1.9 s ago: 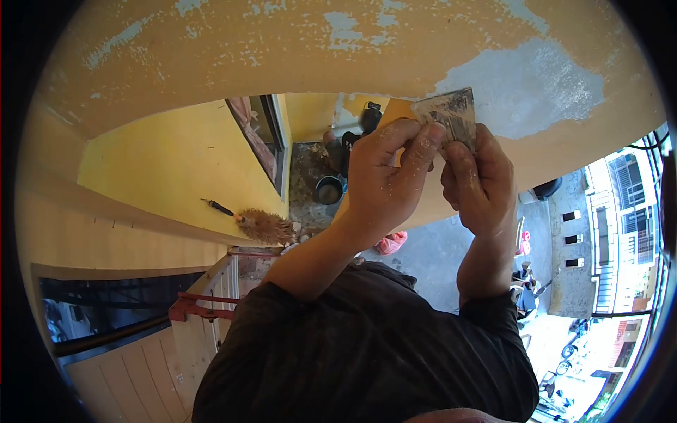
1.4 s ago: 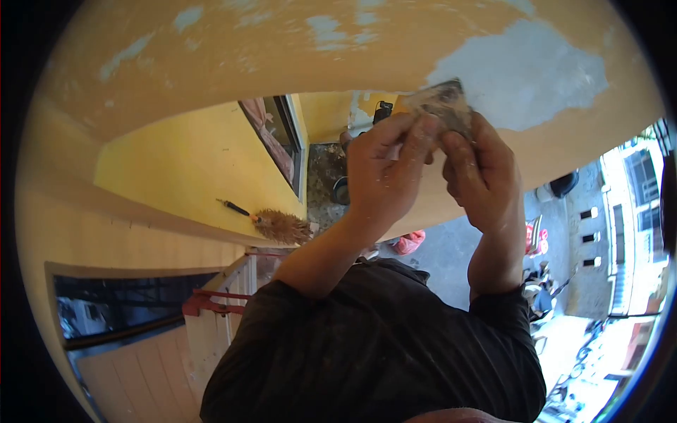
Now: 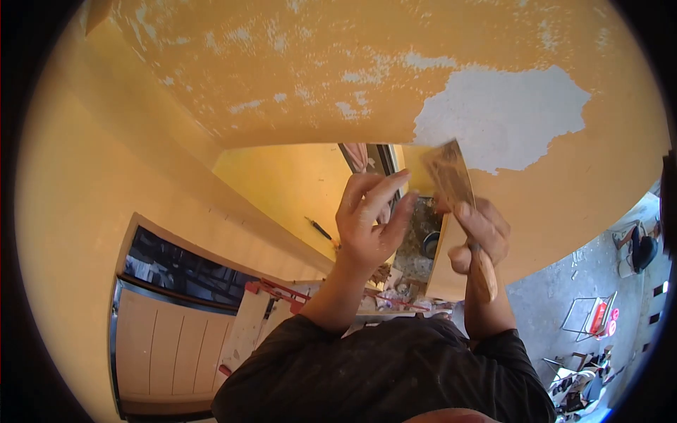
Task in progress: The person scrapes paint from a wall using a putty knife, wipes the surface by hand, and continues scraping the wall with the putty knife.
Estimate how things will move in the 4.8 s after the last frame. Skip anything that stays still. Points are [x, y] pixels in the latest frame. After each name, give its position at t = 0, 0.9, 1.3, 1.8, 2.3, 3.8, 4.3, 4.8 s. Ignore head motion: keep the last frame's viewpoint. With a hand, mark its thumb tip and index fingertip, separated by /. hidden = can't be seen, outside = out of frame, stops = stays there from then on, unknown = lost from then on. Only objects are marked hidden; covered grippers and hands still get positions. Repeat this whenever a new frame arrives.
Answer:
putty knife with wooden handle: [468, 222] [465, 191] [462, 196] [475, 225] [439, 266] [460, 195] [455, 194] [450, 207]
left hand: [407, 192]/[399, 173] [408, 157]/[420, 158] [408, 156]/[419, 158] [313, 134]/[301, 122] [339, 10]/outside [411, 160]/[423, 165] [408, 159]/[419, 164] [388, 169]/[399, 171]
right hand: [445, 260]/[457, 204] [458, 186]/[461, 167] [456, 190]/[456, 172] [467, 221]/[471, 209] [435, 259]/[430, 253] [460, 195]/[460, 174] [459, 194]/[461, 172] [449, 206]/[448, 183]

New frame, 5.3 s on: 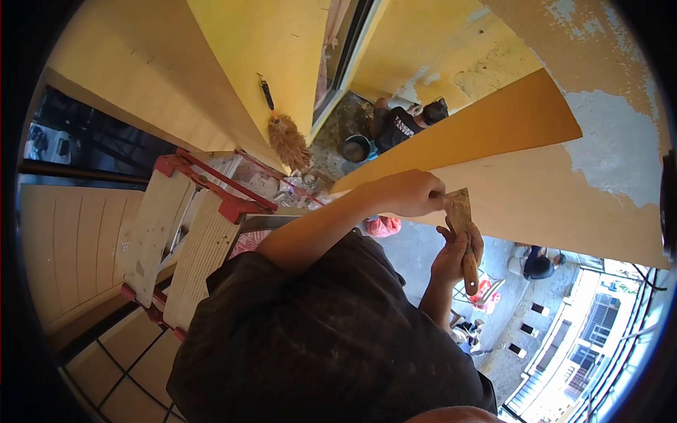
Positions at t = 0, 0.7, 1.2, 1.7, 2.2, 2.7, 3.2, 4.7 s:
putty knife with wooden handle: [464, 238] [432, 229] [556, 191] [552, 160] [555, 158] [556, 157] [555, 150] [548, 146]
left hand: [446, 207]/[433, 199] [425, 190]/[421, 188] [559, 156]/[559, 156] [549, 142]/[564, 137] [562, 136]/[572, 137] [561, 137]/[572, 140] [556, 131]/[568, 132] [552, 132]/[558, 132]
right hand: [462, 235]/[472, 221] [423, 231]/[439, 199] [555, 197]/[550, 198] [552, 174]/[559, 149] [545, 171]/[542, 160] [552, 169]/[555, 150] [549, 170]/[553, 154] [543, 168]/[545, 155]

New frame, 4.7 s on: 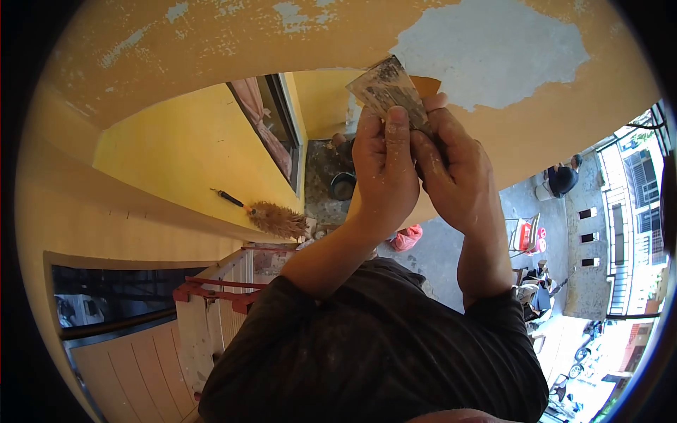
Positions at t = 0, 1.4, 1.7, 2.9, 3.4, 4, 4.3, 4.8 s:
putty knife with wooden handle: [413, 119] [402, 118] [403, 113] [403, 113] [409, 111] [408, 110] [405, 110] [412, 144]
left hand: [397, 110]/[414, 97] [385, 112]/[396, 104] [385, 111]/[403, 101] [388, 105]/[407, 96] [396, 102]/[416, 91] [391, 98]/[414, 85] [389, 98]/[413, 88] [399, 133]/[419, 125]
right hand: [423, 142]/[422, 125] [418, 140]/[415, 116] [420, 146]/[413, 118] [409, 129]/[407, 118] [410, 127]/[408, 120] [414, 127]/[410, 113] [410, 129]/[405, 113] [412, 161]/[411, 142]

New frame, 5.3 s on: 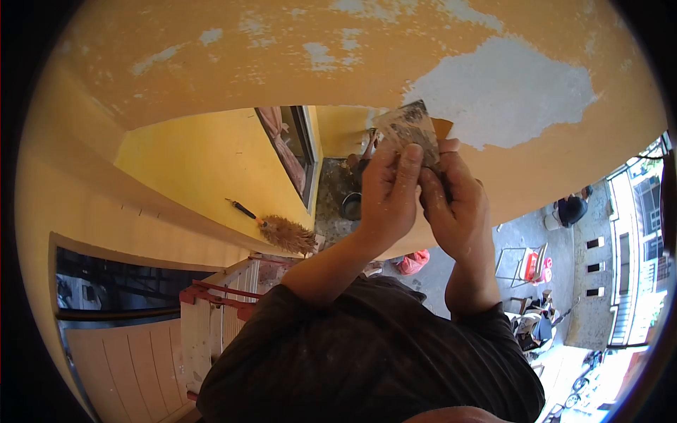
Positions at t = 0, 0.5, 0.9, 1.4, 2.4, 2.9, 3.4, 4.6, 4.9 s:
putty knife with wooden handle: [425, 158] [416, 151] [421, 156] [406, 136] [440, 265] [399, 294] [374, 330] [391, 295] [389, 279]
left hand: [413, 146]/[431, 132] [404, 143]/[423, 133] [407, 144]/[431, 137] [389, 125]/[412, 114] [489, 245]/[491, 208] [348, 225]/[324, 226] [294, 211]/[283, 203] [316, 207]/[304, 202] [307, 207]/[298, 202]
right hand: [425, 178]/[429, 150] [418, 175]/[423, 144] [424, 176]/[425, 154] [413, 161]/[414, 138] [434, 270]/[437, 271] [389, 308]/[398, 291] [365, 344]/[376, 313] [378, 299]/[397, 264] [378, 286]/[400, 249]

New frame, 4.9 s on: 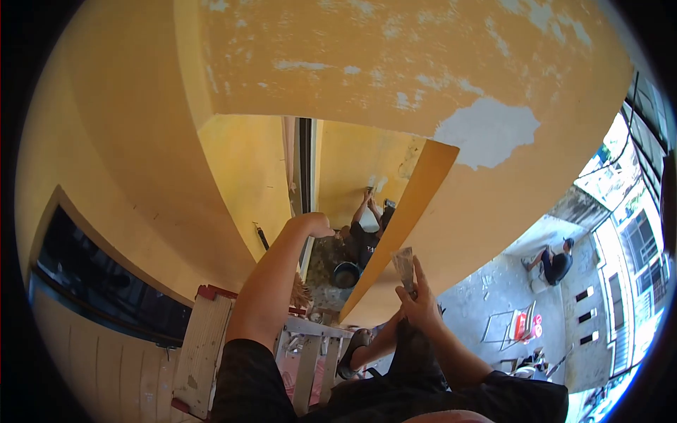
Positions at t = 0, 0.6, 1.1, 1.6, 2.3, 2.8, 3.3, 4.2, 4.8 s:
putty knife with wooden handle: [409, 286] [446, 222] [439, 174] [434, 171] [426, 176] [423, 173] [427, 170] [424, 168] [421, 177]
left hand: [332, 236]/[323, 233] [411, 226]/[407, 225] [432, 155]/[425, 161] [431, 146]/[430, 159] [421, 149]/[424, 164] [420, 148]/[418, 158] [427, 142]/[424, 157] [423, 141]/[420, 153] [421, 150]/[419, 164]
right hand: [400, 292]/[418, 260] [440, 227]/[462, 200] [440, 189]/[454, 154] [430, 185]/[446, 151] [420, 191]/[437, 156] [414, 185]/[436, 155] [418, 181]/[440, 151] [419, 177]/[440, 148] [416, 189]/[437, 158]

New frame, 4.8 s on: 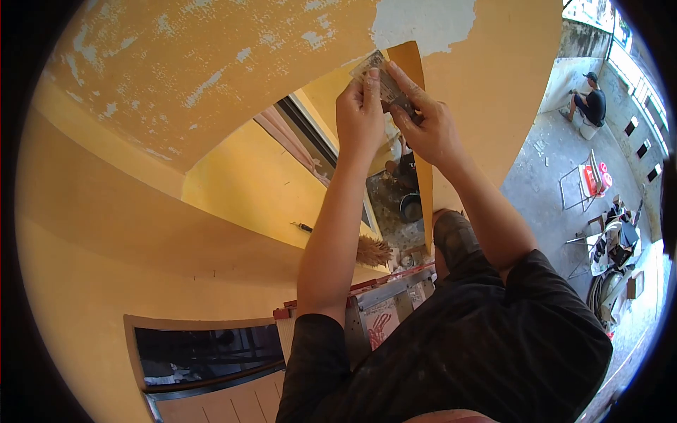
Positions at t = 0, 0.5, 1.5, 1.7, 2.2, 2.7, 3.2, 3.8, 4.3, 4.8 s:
putty knife with wooden handle: [394, 95] [391, 92] [393, 86] [395, 87] [389, 85] [406, 92] [412, 61] [411, 63] [410, 73] [405, 75]
left hand: [372, 70]/[384, 83] [370, 67]/[383, 81] [371, 65]/[381, 69] [373, 67]/[378, 71] [370, 64]/[379, 72] [386, 73]/[394, 80] [387, 55]/[396, 49] [388, 57]/[395, 53] [387, 65]/[395, 60] [383, 68]/[388, 63]
right hand: [396, 110]/[395, 67] [393, 107]/[394, 64] [403, 104]/[397, 59] [402, 104]/[398, 60] [394, 103]/[391, 60] [410, 107]/[407, 66] [423, 73]/[404, 39] [420, 75]/[399, 43] [419, 84]/[400, 53] [412, 88]/[394, 54]

